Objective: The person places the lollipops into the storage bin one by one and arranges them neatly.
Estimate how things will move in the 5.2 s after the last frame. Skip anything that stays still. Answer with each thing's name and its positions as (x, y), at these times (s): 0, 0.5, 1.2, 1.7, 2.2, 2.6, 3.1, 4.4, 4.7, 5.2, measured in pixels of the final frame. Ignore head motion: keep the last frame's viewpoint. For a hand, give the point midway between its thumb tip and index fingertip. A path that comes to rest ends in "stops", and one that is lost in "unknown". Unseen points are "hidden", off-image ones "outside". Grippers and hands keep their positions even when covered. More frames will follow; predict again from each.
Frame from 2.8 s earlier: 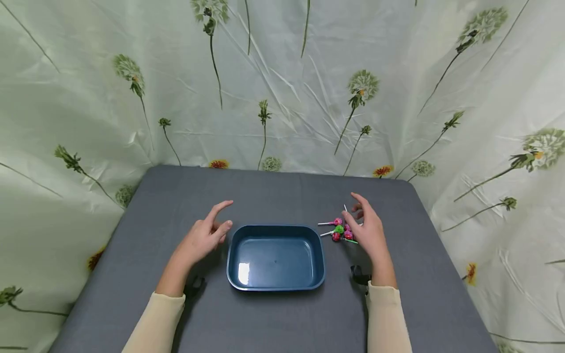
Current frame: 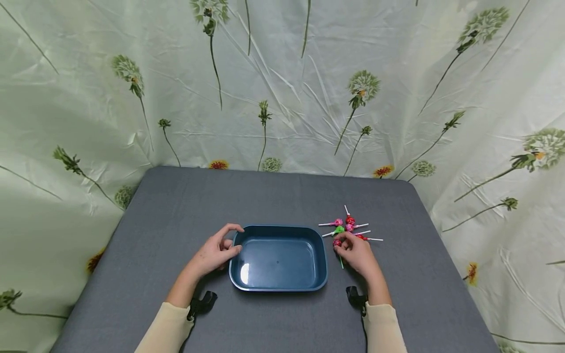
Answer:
blue storage bin: (278, 259) (282, 258) (284, 258) (284, 258) (284, 258) (284, 258) (290, 259) stops
dark pink lollipop with green stick: (338, 247) (337, 242) (330, 237) (315, 236) (298, 239) (283, 241) (267, 248) (256, 261) stops
right hand: (333, 245) (333, 240) (328, 233) (312, 232) (295, 235) (279, 237) (261, 245) (252, 259) stops

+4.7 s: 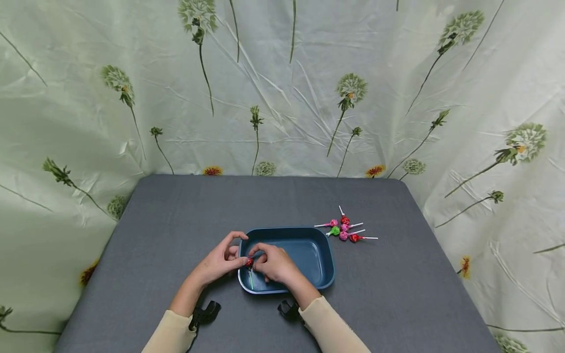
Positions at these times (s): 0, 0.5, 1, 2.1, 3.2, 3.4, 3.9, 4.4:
right hand: (249, 265) (251, 261) (269, 246) (336, 225) (332, 231) (331, 233) stops

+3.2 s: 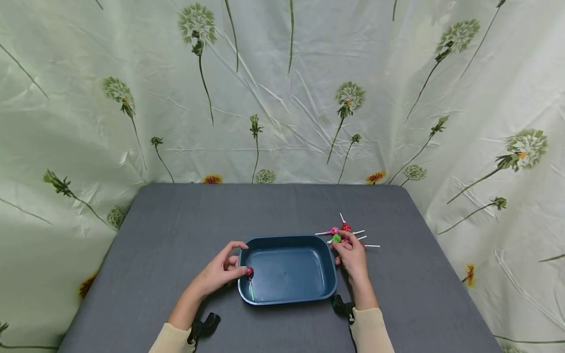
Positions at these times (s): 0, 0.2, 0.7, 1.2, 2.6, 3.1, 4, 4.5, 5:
green lollipop: (335, 239) (336, 240) (335, 241) (337, 243) (344, 236) (343, 234) (329, 236) (302, 242) (279, 252)
right hand: (333, 239) (332, 240) (332, 241) (332, 245) (341, 234) (341, 232) (325, 234) (298, 240) (274, 250)

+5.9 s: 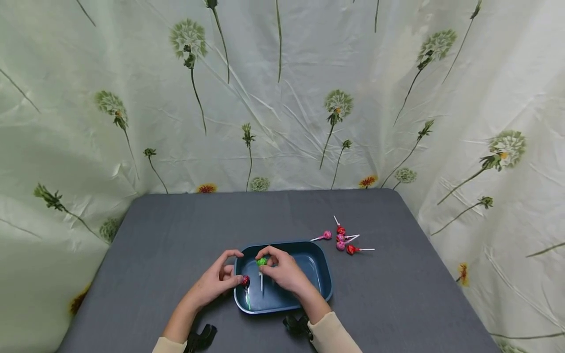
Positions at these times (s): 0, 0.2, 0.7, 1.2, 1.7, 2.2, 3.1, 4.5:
green lollipop: (262, 266) (261, 268) (258, 273) (254, 277) (253, 276) stops
right hand: (254, 266) (253, 268) (250, 274) (248, 279) (246, 281) (246, 280) (267, 255) (325, 232)

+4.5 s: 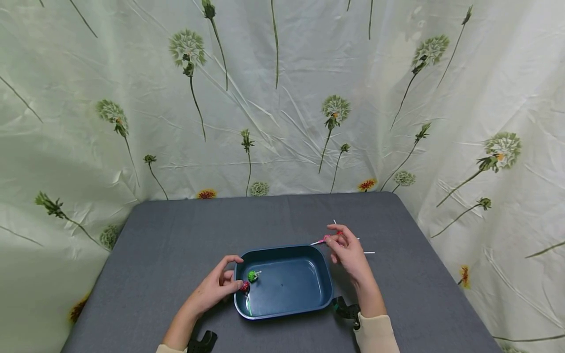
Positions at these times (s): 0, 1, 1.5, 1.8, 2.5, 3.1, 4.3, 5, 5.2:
pink lollipop with white stick: (325, 239) (325, 239) (326, 239) (326, 239) (325, 244) (327, 245) (337, 237) (324, 236) (318, 235)
right hand: (324, 235) (327, 237) (325, 238) (326, 238) (321, 246) (322, 246) (332, 234) (319, 234) (313, 234)

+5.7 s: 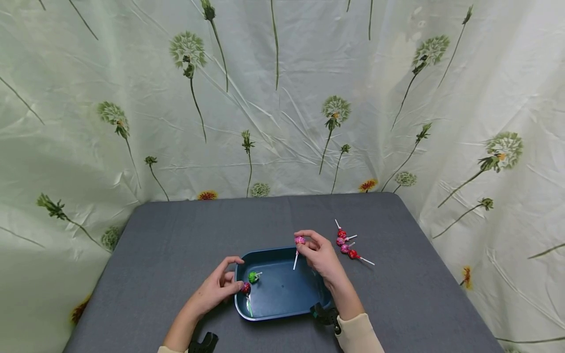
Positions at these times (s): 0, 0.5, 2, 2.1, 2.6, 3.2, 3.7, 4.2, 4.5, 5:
pink lollipop with white stick: (298, 244) (282, 256) (266, 279) stops
right hand: (293, 242) (275, 254) (256, 280) (256, 280) (257, 278) (258, 280) (260, 272) (272, 263) (282, 258) (294, 252)

